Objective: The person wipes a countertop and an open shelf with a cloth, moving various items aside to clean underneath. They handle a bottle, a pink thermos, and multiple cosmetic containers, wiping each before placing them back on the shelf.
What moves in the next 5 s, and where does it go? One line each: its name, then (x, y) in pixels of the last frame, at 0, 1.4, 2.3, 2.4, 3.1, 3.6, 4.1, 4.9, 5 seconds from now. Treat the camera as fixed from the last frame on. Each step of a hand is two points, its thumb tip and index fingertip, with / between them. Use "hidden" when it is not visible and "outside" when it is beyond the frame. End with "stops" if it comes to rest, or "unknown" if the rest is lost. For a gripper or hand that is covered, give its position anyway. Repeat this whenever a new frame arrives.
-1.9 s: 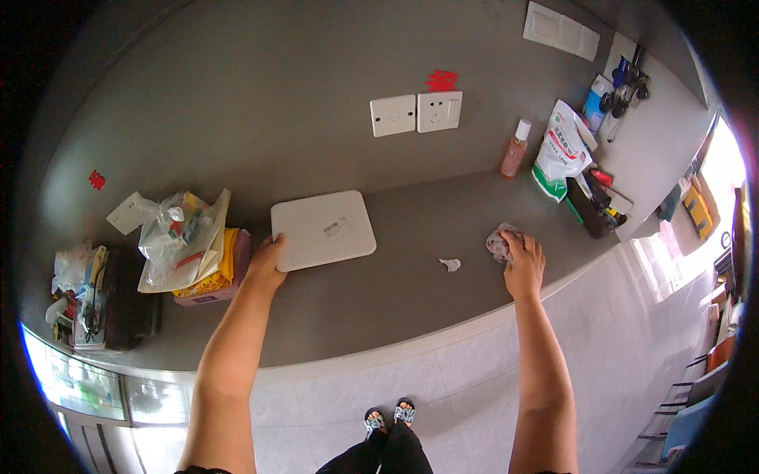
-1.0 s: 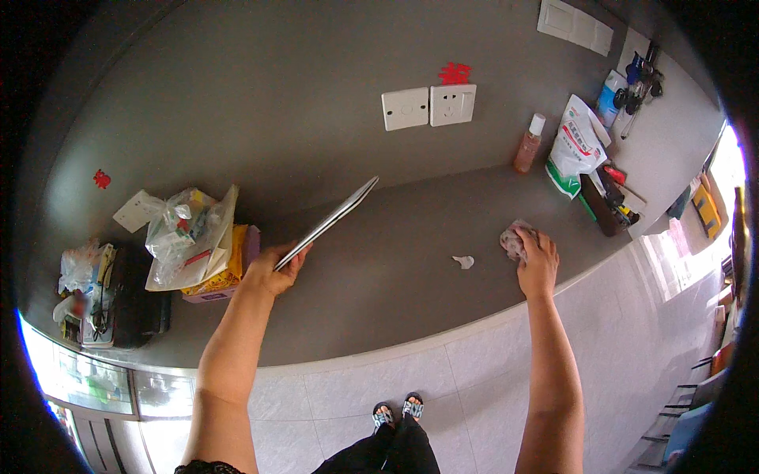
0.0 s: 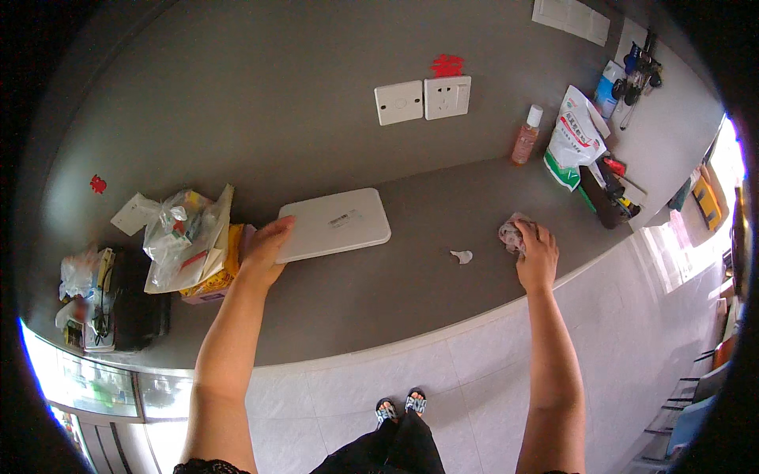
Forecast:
pinkish-grey cloth: (512, 233) (555, 218) (496, 199) (495, 169) (517, 219) (520, 219) (504, 162) (493, 200) (504, 172)
small pink bottle with white cap: (527, 136) (527, 136) (527, 136) (527, 136) (527, 136) (519, 150) (481, 177) (447, 195) (461, 197)
left hand: (287, 230)/(288, 218) (396, 252)/(392, 232) (449, 273)/(450, 265) (451, 266)/(452, 259) (501, 173)/(481, 156) (522, 170)/(502, 160) (489, 202)/(467, 194) (454, 219)/(439, 205) (468, 226)/(456, 209)
right hand: (527, 253)/(520, 223) (565, 236)/(560, 206) (506, 205)/(497, 192) (501, 181)/(492, 169) (535, 236)/(523, 219) (536, 233)/(526, 217) (513, 175)/(506, 157) (499, 201)/(490, 200) (504, 178)/(497, 175)

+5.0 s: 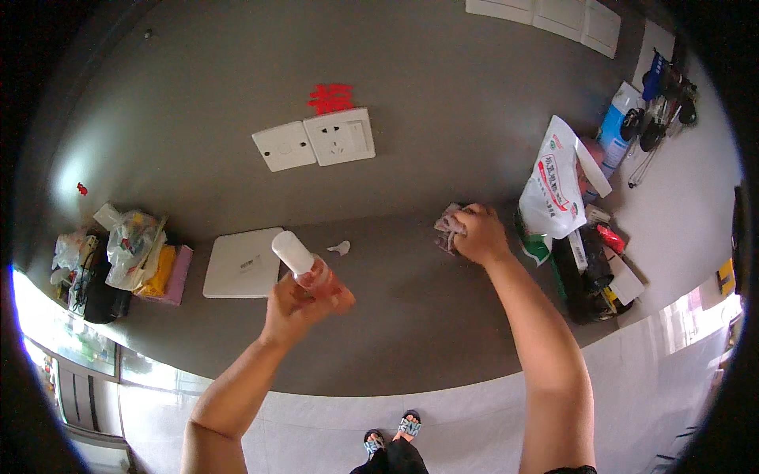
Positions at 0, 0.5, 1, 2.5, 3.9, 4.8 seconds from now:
pinkish-grey cloth: (449, 228) (464, 215) (472, 225) (412, 359) (558, 345) (598, 338)
white paper scrap: (340, 248) (340, 248) (340, 248) (368, 317) hidden hidden
small pink bottle with white cap: (313, 273) (307, 291) (337, 264) (372, 215) stops
left hand: (336, 302)/(329, 279) (327, 317)/(325, 298) (352, 285)/(345, 272) (360, 327)/(368, 312) (332, 412)/(338, 416) (564, 295)/(544, 272)
right hand: (449, 236)/(439, 230) (462, 218)/(467, 208) (475, 238)/(468, 230) (429, 366)/(413, 350) (552, 365)/(559, 349) (594, 345)/(597, 329)

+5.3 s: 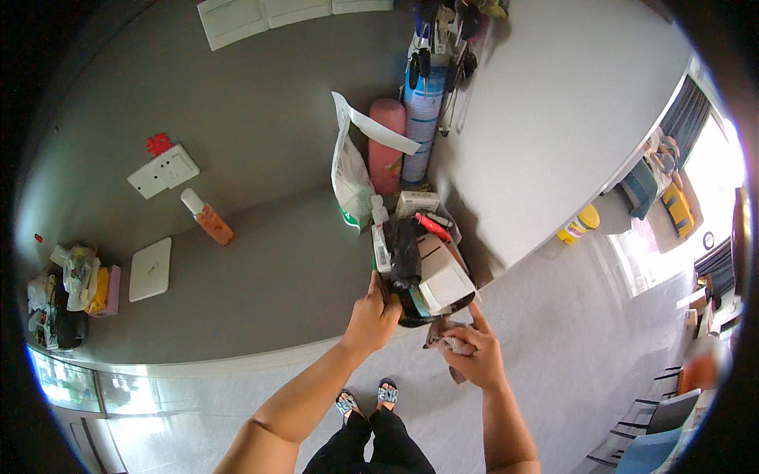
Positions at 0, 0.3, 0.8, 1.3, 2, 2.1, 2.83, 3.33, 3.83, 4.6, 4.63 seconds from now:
pinkish-grey cloth: (446, 340) (420, 369) (404, 203) (412, 232) (431, 232) (417, 206) (391, 291) (436, 288) (468, 351) (419, 342) (416, 342)
brown basket of odds and ends: (420, 263) (380, 293) (299, 297) (277, 287) (277, 284) (277, 284) (275, 282) (318, 312) (425, 272) (439, 239) (439, 239)
left hand: (393, 302)/(374, 269) (354, 338)/(344, 305) (274, 346)/(275, 327) (253, 331)/(256, 317) (261, 370)/(247, 356) (247, 343)/(229, 328) (253, 318)/(256, 314) (289, 357)/(291, 334) (385, 306)/(383, 292) (363, 248)/(341, 244) (360, 244)/(338, 241)
right hand: (445, 351)/(447, 334) (424, 383)/(420, 366) (408, 217)/(399, 201) (423, 251)/(410, 233) (441, 246)/(436, 221) (425, 224)/(417, 205) (401, 313)/(381, 302) (451, 305)/(438, 278) (468, 344)/(470, 309) (423, 346)/(423, 314) (420, 346)/(420, 314)

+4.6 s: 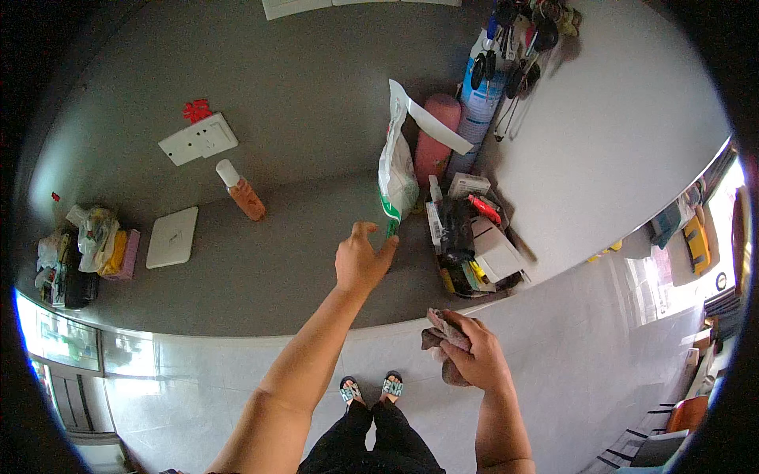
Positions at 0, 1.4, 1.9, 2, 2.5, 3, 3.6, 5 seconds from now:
pinkish-grey cloth: (442, 340) hidden (378, 235) (368, 265) (461, 316) (463, 322) (261, 361) (165, 339)
left hand: (398, 235)/(375, 228) (485, 219)/(458, 234) (331, 273)/(333, 284) (316, 290)/(318, 300) (313, 303)/(311, 307) (264, 317)/(263, 318) (189, 338)/(191, 339) (150, 339)/(141, 314)
right hand: (445, 344)/(450, 312) (392, 309)/(395, 289) (389, 257)/(383, 236) (381, 287)/(372, 263) (454, 334)/(458, 306) (472, 322)/(480, 302) (273, 361)/(269, 340) (171, 354)/(161, 336)

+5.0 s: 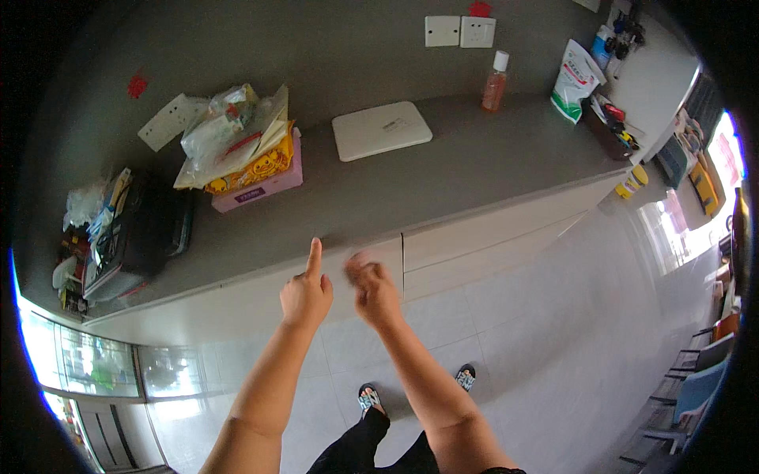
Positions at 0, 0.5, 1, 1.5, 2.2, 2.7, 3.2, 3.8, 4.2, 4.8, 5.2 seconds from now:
pinkish-grey cloth: (357, 269) (507, 169) (341, 279) (447, 193) (507, 193) (516, 168) (533, 105) (567, 130) (576, 147) (576, 148) (552, 86)
small pink bottle with white cap: (496, 83) (496, 83) (496, 83) (496, 83) (496, 83) (496, 83) (492, 95) (516, 83) (532, 78) stops
white and green medicine bag: (575, 81) (575, 81) (575, 81) (575, 81) (575, 81) (575, 81) (575, 81) (575, 81) (575, 81) (566, 92) (538, 99)
left hand: (323, 279)/(314, 239) (325, 279)/(313, 241) (322, 282)/(310, 243) (312, 280)/(303, 245) (316, 267)/(305, 246) (497, 140)/(472, 122) (499, 118)/(483, 117) (526, 103)/(509, 99) (574, 115)/(554, 104) (554, 119)/(555, 111) (516, 138)/(523, 126)
right hand: (364, 292)/(354, 263) (501, 172)/(504, 153) (357, 282)/(346, 267) (453, 208)/(448, 191) (520, 194)/(513, 180) (525, 173)/(516, 162) (533, 110)/(529, 104) (570, 136)/(565, 123) (577, 146)/(573, 135) (579, 151)/(575, 141) (555, 92)/(556, 86)

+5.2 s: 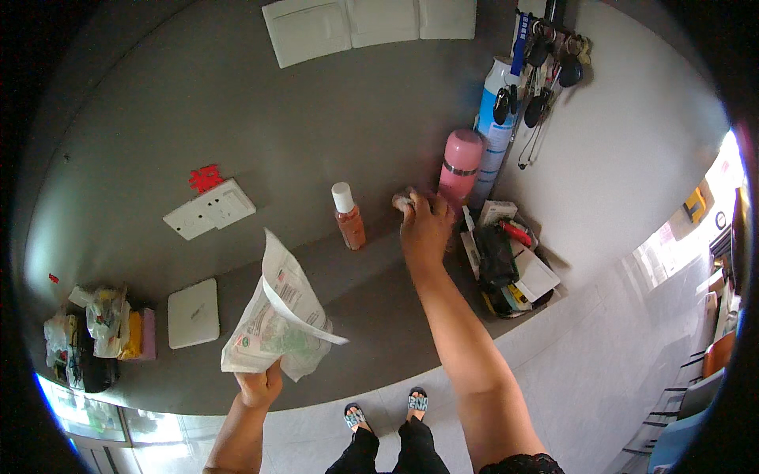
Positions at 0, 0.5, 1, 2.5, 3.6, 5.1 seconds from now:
pinkish-grey cloth: (406, 201) (366, 278) (397, 264) (410, 222) (365, 281) (391, 362)
white and green medicine bag: (277, 318) (271, 298) (319, 264) (322, 267) (283, 233) (286, 232)
pink thermos: (459, 169) (459, 169) (459, 169) (459, 169) (459, 169) (446, 184)
left hand: (275, 353)/(279, 341) (275, 329)/(277, 324) (337, 294)/(329, 314) (294, 230)/(297, 222) (249, 252)/(243, 249) (454, 192)/(419, 177)
right hand: (409, 212)/(415, 199) (383, 267)/(381, 259) (395, 258)/(400, 243) (403, 235)/(401, 215) (379, 298)/(360, 280) (408, 382)/(395, 366)

